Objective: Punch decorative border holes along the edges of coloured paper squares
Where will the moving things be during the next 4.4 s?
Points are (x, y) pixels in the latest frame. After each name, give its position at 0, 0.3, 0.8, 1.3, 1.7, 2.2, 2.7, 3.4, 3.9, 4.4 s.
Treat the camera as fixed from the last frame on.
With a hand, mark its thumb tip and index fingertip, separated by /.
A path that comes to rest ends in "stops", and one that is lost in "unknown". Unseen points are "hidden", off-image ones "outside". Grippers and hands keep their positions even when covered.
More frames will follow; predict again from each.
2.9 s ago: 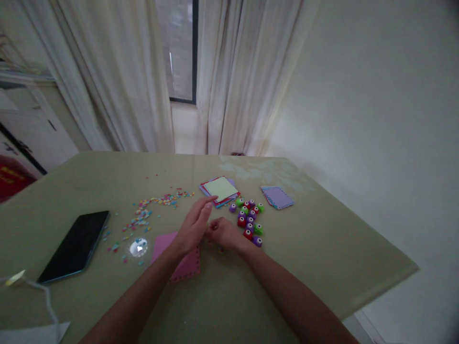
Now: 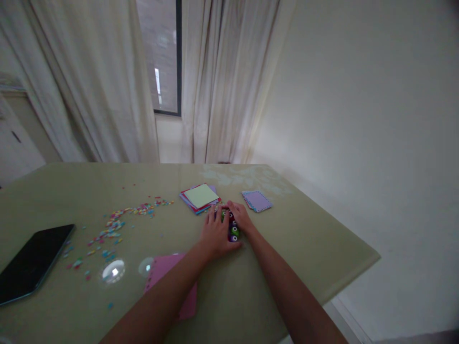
pink paper square: (172, 283) (172, 283) (172, 283) (172, 283) (172, 283) (172, 283) (180, 285) (181, 286) (182, 290) hidden
bunch of coloured craft punches: (232, 226) (229, 226) (214, 230) (186, 233) (167, 224) (162, 224) (158, 221) stops
purple craft punch: (235, 239) (232, 239) (218, 242) (191, 245) (171, 236) (167, 235) (181, 234) (200, 236) (207, 235) (180, 259)
green craft punch: (235, 231) (233, 231) (219, 234) (193, 236) (174, 228) stops
left hand: (240, 243)/(228, 211) (236, 241)/(227, 211) (222, 245)/(213, 214) (194, 246)/(185, 219) (177, 235)/(167, 211) (171, 238)/(161, 206) (168, 297)/(177, 276) (176, 290)/(185, 267) (169, 301)/(184, 266) unknown
right hand: (227, 200)/(220, 208) (223, 202)/(217, 210) (205, 205)/(203, 214) (173, 211)/(173, 219) (154, 205)/(154, 212) (160, 199)/(157, 202) (184, 241)/(179, 238) (199, 242)/(197, 234) (205, 240)/(204, 233) (187, 246)/(181, 254)

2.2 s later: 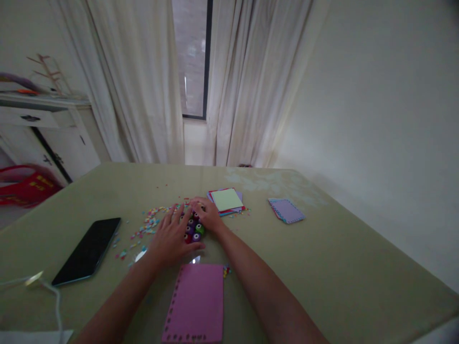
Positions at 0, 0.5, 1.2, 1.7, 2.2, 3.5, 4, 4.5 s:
pink paper square: (196, 302) (209, 293) (210, 294) (211, 298) hidden hidden hidden (159, 253)
purple craft punch: (196, 238) (211, 240) (228, 243) (234, 241) (213, 263) (193, 250) (219, 231) (248, 235)
left hand: (199, 241)/(191, 208) (198, 303)/(206, 282) (206, 298)/(214, 274) (199, 307)/(212, 273) unknown
right hand: (190, 202)/(187, 204) (213, 247)/(208, 243) (227, 250)/(224, 241) (232, 249)/(231, 241) (220, 256)/(212, 261) (191, 253)/(186, 262) (217, 229)/(216, 237) (251, 230)/(247, 236)

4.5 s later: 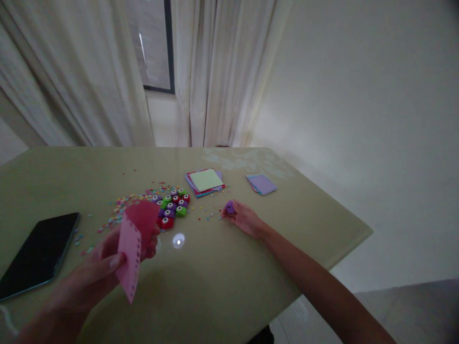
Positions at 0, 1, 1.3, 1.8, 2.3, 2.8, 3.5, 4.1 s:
pink paper square: (136, 241) (188, 262) (189, 259) (189, 256) (190, 256) (189, 256) (188, 256) (194, 259)
purple craft punch: (230, 208) (210, 221) (206, 225) (208, 223) (208, 224) (208, 224) (206, 228) (206, 230)
left hand: (124, 255)/(144, 226) (183, 263)/(189, 243) (182, 245)/(189, 241) (184, 243)/(183, 237) (183, 242)/(183, 236) (184, 242)/(184, 236) (183, 244)/(184, 237) (193, 266)/(196, 243)
right hand: (232, 204)/(228, 210) (205, 226)/(206, 221) (204, 231)/(202, 225) (206, 232)/(206, 225) (207, 232)/(206, 224) (206, 231)/(206, 223) (206, 233)/(203, 227) (207, 232)/(203, 228)

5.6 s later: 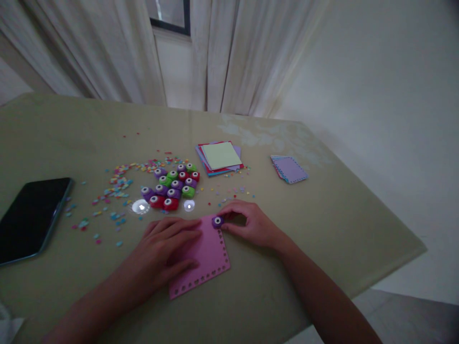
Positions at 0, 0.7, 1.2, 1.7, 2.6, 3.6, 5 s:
pink paper square: (199, 254) (194, 276) (194, 276) (194, 276) (186, 275) (189, 252) (189, 253)
purple craft punch: (217, 222) hidden hidden hidden (251, 201) stops
green craft punch: (189, 192) (189, 192) (189, 192) (189, 192) (189, 192) (213, 214) (212, 216)
left hand: (194, 255)/(204, 231) (240, 207)/(248, 199) (265, 192)/(268, 193) (234, 196)/(241, 195) (200, 248)/(204, 229) (197, 238)/(195, 215) (196, 239)/(194, 215)

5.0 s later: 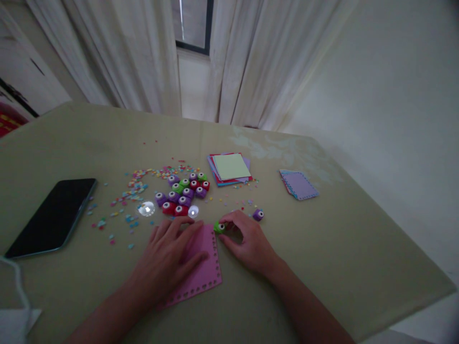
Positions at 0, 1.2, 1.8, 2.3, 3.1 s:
left hand: (202, 249)/(202, 224) (203, 249)/(202, 224) (206, 250)/(204, 225) (204, 264)/(207, 235) (203, 263)/(208, 234)

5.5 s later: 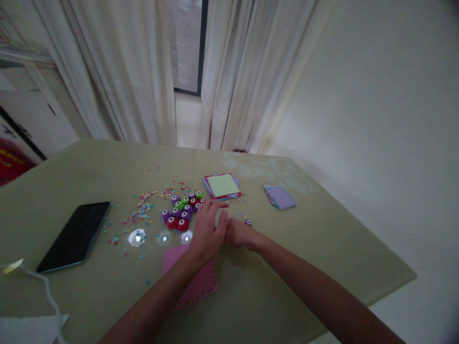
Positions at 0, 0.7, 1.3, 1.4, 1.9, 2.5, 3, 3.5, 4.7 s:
pink paper square: (190, 274) (202, 262) (196, 259) (197, 254) (198, 248) (198, 246) (198, 245) (198, 245) hidden
red craft punch: (183, 225) (183, 225) (213, 229) (219, 231) (219, 237) (219, 236) (219, 240) (216, 246) (216, 246)
left hand: (222, 212)/(228, 211) (202, 275)/(217, 250) (195, 280)/(207, 242) (197, 275)/(205, 237) (201, 263)/(204, 233) (202, 258)/(204, 232) stops
right hand: (208, 230)/(214, 232) (217, 223)/(214, 220) (212, 232)/(210, 230) (218, 235)/(215, 231) (222, 244)/(215, 233) (219, 244)/(217, 234) (221, 247)/(216, 237) (220, 249)/(215, 243) (219, 250)/(214, 245)

